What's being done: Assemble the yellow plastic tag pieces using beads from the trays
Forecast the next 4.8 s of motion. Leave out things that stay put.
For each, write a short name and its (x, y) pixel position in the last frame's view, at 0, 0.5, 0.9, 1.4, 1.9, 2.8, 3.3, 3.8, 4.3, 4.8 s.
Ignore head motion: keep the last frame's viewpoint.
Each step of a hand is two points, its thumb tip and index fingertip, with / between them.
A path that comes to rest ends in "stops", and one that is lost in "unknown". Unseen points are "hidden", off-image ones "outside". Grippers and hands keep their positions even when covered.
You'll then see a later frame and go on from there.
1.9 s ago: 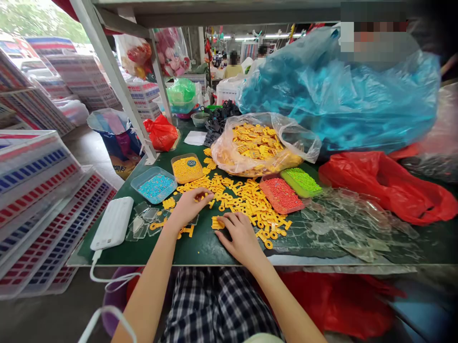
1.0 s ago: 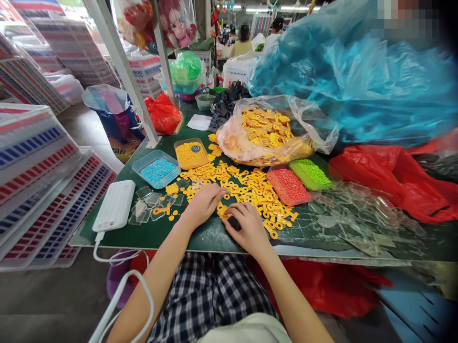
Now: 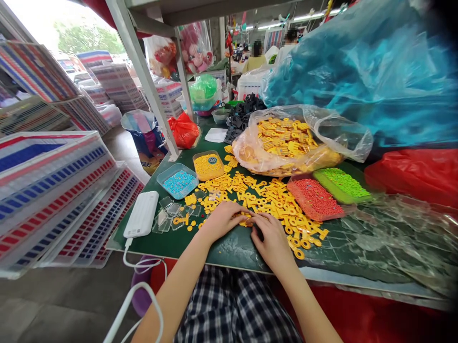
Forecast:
yellow plastic tag piece: (246, 220) (244, 223) (239, 222) (241, 224) (242, 225) (236, 220) stops
left hand: (247, 217)/(249, 215) (244, 216)/(249, 213) (238, 208)/(241, 209) (241, 215)/(244, 217) (240, 218)/(243, 219) (194, 182)/(185, 184) unknown
right hand: (254, 227)/(246, 222) (252, 228)/(245, 222) (244, 230)/(241, 220) (244, 229)/(241, 222) (243, 229)/(240, 222) (242, 227)/(234, 222) stops

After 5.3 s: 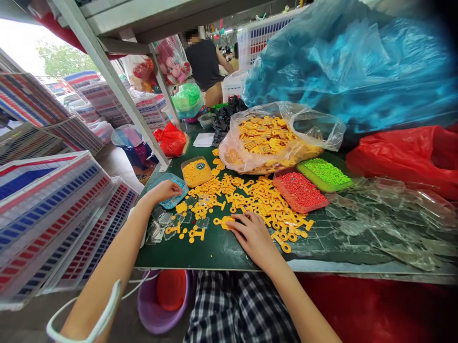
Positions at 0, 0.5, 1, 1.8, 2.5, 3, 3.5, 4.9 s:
left hand: (182, 193)/(181, 194) (181, 193)/(180, 190) (183, 195)/(180, 196) (233, 216)/(232, 218) (229, 211)/(232, 213) (179, 180)/(182, 180) (182, 196)/(175, 198) (234, 216)/(235, 215)
right hand: (232, 228)/(225, 225) (232, 229)/(226, 225) (232, 229)/(226, 225) (233, 227)/(232, 217) (234, 227)/(234, 218) stops

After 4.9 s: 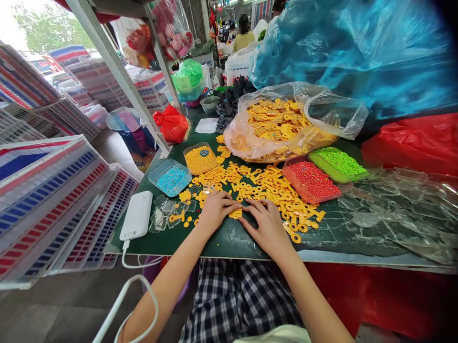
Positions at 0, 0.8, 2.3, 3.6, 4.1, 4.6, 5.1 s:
left hand: (240, 205)/(241, 204) (207, 163)/(211, 162) (239, 208)/(237, 211) (234, 202)/(233, 202) (233, 207)/(232, 210) (233, 205)/(231, 208) (231, 204)/(230, 207)
right hand: (240, 216)/(239, 210) (238, 217)/(238, 207) (239, 218)/(237, 210) (254, 211)/(249, 204) (328, 175)/(320, 175) (323, 189)/(320, 187) (315, 184)/(320, 187)

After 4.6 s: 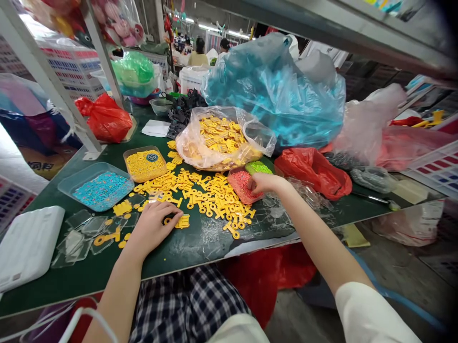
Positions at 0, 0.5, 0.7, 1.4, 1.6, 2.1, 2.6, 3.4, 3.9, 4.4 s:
right hand: (254, 194)/(253, 192) (250, 190)/(253, 192) (250, 184)/(251, 186) (186, 219)/(187, 220) (185, 221)/(186, 221) (183, 225)/(184, 226) (184, 225)/(183, 225) (185, 224)/(183, 223) (190, 212)/(190, 217) (233, 180)/(232, 180)

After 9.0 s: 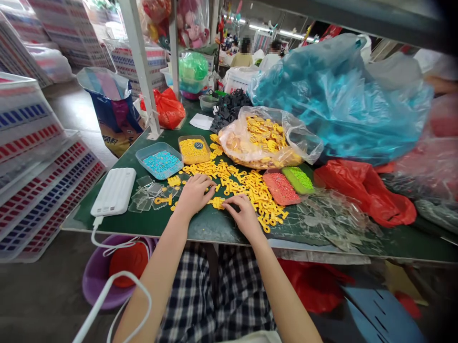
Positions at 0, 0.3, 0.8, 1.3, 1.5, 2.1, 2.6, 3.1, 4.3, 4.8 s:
left hand: (214, 186)/(215, 188) (213, 187)/(214, 189) (218, 195)/(219, 199) (220, 198)/(219, 201) (221, 205)/(219, 204) (222, 203)/(221, 204) (224, 198)/(220, 196) (219, 189)/(217, 190) (213, 186)/(210, 187) (208, 184)/(207, 186)
right hand: (223, 202)/(222, 205) (221, 204)/(220, 207) (220, 205)/(219, 207) (222, 206)/(218, 204) (227, 203)/(222, 203) (227, 205)/(224, 206) (259, 198)/(251, 204) (323, 173)/(322, 176) unknown

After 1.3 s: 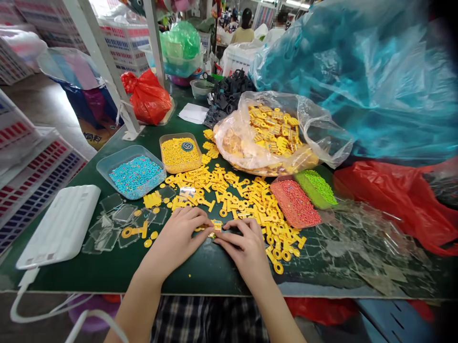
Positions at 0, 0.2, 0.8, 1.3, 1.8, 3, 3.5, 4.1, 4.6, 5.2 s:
left hand: (212, 227)/(212, 229) (214, 237)/(212, 235) (215, 234)/(214, 235) (218, 229)/(213, 221) (210, 217)/(209, 214) (201, 211)/(200, 208) (196, 208)/(195, 207) (304, 204)/(296, 203) unknown
right hand: (215, 237)/(211, 235) (223, 233)/(216, 232) (222, 235)/(219, 235) (268, 234)/(256, 238) (357, 186)/(351, 187) unknown

